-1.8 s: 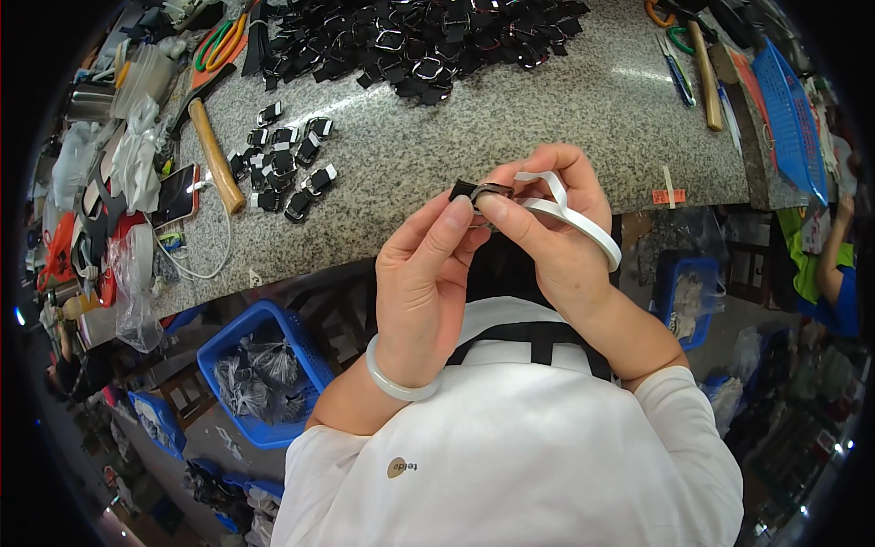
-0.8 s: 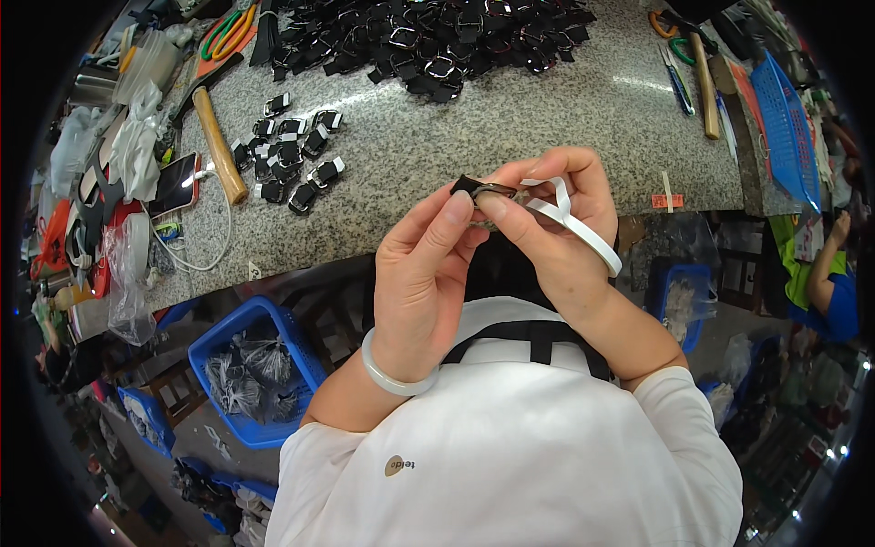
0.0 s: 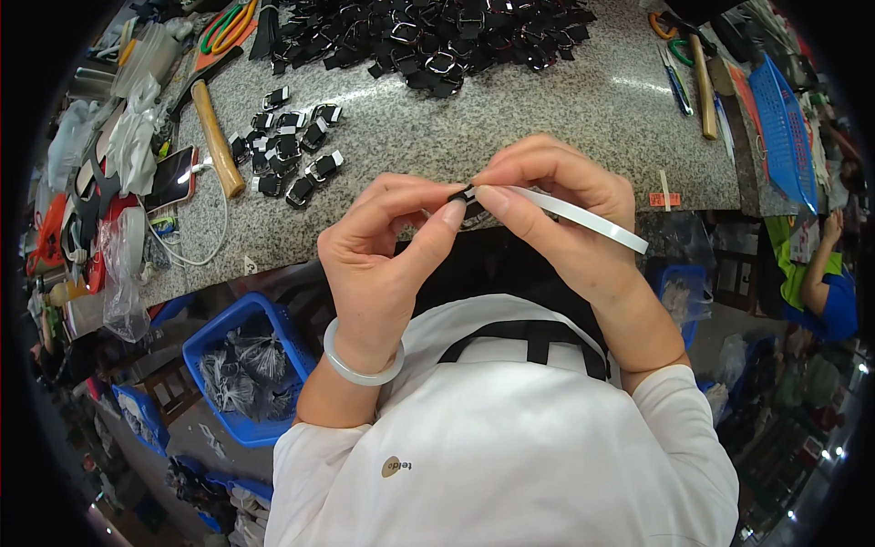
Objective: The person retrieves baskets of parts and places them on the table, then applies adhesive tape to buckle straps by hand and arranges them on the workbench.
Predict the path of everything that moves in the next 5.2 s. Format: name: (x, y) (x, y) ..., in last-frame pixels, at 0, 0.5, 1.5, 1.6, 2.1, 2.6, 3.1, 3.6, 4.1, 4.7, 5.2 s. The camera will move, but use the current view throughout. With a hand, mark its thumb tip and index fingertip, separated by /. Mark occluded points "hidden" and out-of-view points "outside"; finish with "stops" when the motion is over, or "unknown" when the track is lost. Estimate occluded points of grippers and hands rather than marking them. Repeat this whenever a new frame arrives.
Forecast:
white adhesive tape roll: (591, 222) (585, 259) (595, 238) (594, 236) (586, 200) (590, 216) (645, 170) (619, 191) (607, 170) (587, 178) (587, 183)
metal buckle with black strap: (468, 204) (461, 207) (477, 205) (477, 204) (486, 227) (482, 204) hidden hidden hidden hidden hidden
metal buckle with black strap: hidden hidden hidden hidden hidden hidden hidden (435, 67) (512, 120) (490, 155) (482, 165)
left hand: (455, 216)/(454, 190) (450, 220)/(445, 206) (462, 205)/(464, 183) (462, 204)/(463, 181) (467, 225)/(461, 206) (473, 204)/(480, 180) (337, 160)/(334, 154) (434, 79)/(416, 66) (494, 144)/(493, 128) (464, 170)/(480, 156) (451, 158)/(459, 145)
right hand: (491, 197)/(487, 185) (485, 202)/(491, 155) (487, 197)/(503, 171) (487, 199)/(501, 167) (492, 189)/(501, 176) (489, 190)/(502, 179) (594, 116)/(599, 114) (562, 133)/(570, 129) (537, 136)/(531, 108) (519, 170)/(510, 129) (497, 185)/(500, 138)

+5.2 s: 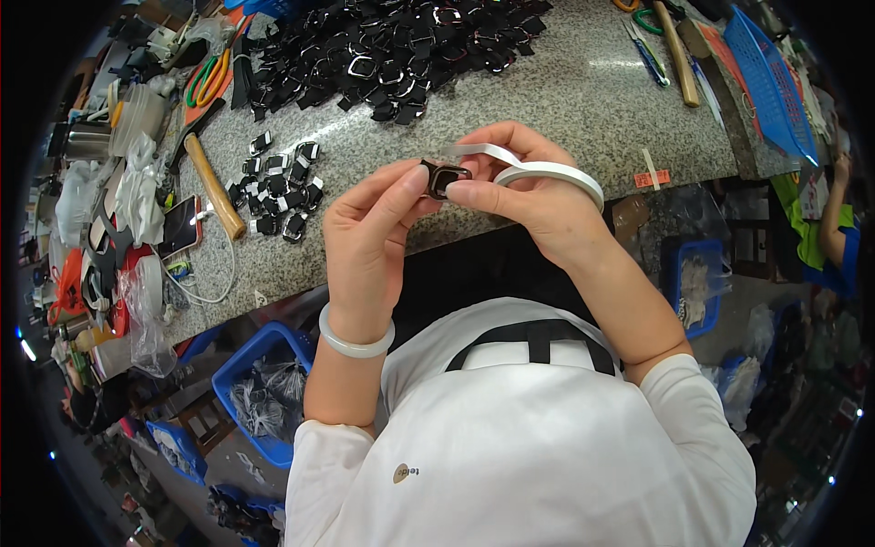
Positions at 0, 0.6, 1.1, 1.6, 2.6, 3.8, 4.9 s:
white adhesive tape roll: (552, 178) (551, 187) (550, 190) (546, 191) (550, 185) (550, 236) (536, 191)
metal buckle with black strap: (446, 179) (445, 187) (450, 187) (449, 188) (435, 219) (429, 228) (435, 241)
left hand: (415, 179)/(422, 164) (426, 201)/(412, 169) (433, 210)/(436, 186) (428, 207)/(434, 186) (417, 223)/(411, 205) (416, 233)/(409, 218) (418, 233)/(415, 215)
right hand: (461, 196)/(460, 150) (460, 196)/(466, 144) (466, 199)/(477, 148) (463, 199)/(477, 149) (449, 200)/(450, 184) (440, 210)/(438, 170) (441, 224)/(451, 209)

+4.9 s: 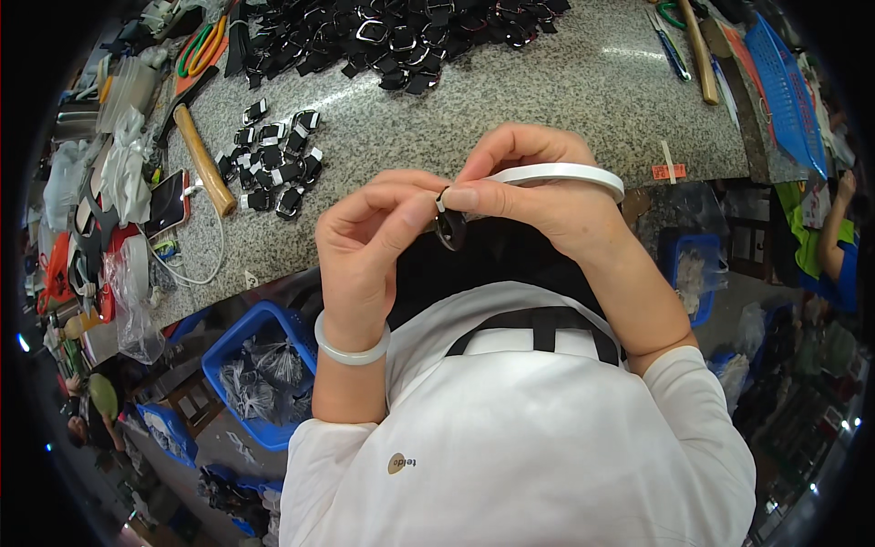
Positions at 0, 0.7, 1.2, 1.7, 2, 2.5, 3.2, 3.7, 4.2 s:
white adhesive tape roll: (565, 176) (566, 189) (553, 181) (625, 156) (607, 170) (608, 181) (598, 188) (595, 184) (583, 189)
metal buckle with black strap: hidden hidden hidden hidden hidden (480, 124) (476, 153) (482, 166) (470, 178)
left hand: (431, 213)/(429, 193) (422, 211)/(416, 196) (436, 205)/(436, 182) (292, 158)/(288, 138) (415, 100)/(425, 80) (454, 146)/(456, 128) (457, 180)/(464, 156) (460, 193)/(473, 175) (446, 191)/(447, 173)
right hand: (458, 205)/(469, 189) (462, 186)/(463, 155) (450, 186)/(454, 172) (552, 105)/(559, 96) (538, 114)/(546, 108) (516, 155)/(532, 106) (494, 175)/(514, 112) (497, 193)/(501, 128) (493, 188)/(500, 142)

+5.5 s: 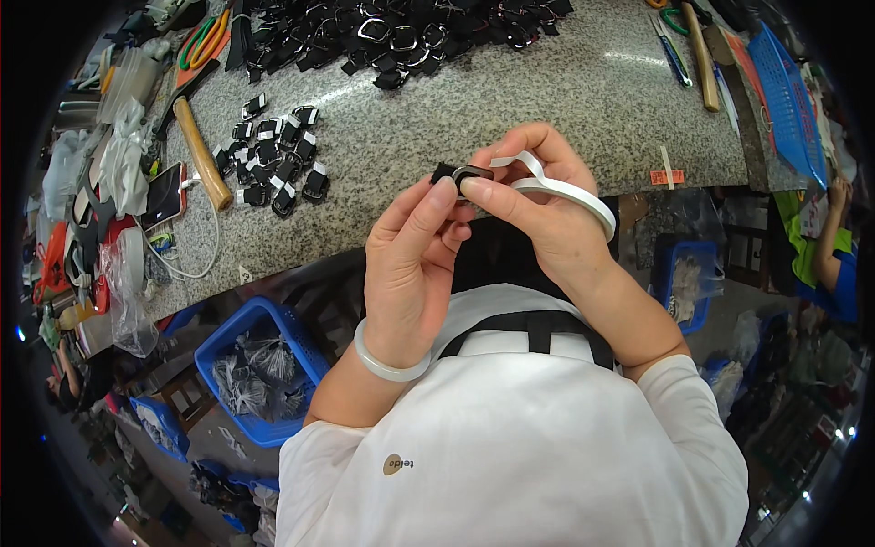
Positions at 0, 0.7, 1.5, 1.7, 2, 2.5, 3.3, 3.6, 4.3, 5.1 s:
white adhesive tape roll: (566, 197) (584, 204) (581, 230) (579, 206) (565, 188) (557, 188) (571, 206) (548, 191) (654, 159) (597, 163)
metal buckle with black strap: (461, 179) (446, 218) (444, 224) (449, 224) (446, 253) (438, 229) (445, 232) (439, 231) hidden hidden
left hand: (434, 194)/(443, 172) (429, 216)/(423, 201) (429, 221)/(423, 206) (428, 221)/(424, 207) (428, 240)/(416, 218) (430, 227)/(419, 200) (422, 217)/(405, 190) (422, 212)/(415, 199) (296, 170)/(294, 160) (416, 143)/(423, 119)
right hand: (478, 192)/(497, 155) (462, 201)/(461, 184) (456, 209)/(456, 180) (476, 170)/(474, 127) (464, 211)/(469, 190) (451, 207)/(460, 189) (463, 193)/(464, 155) (453, 202)/(457, 185) (582, 106)/(586, 100) (505, 147)/(507, 89)

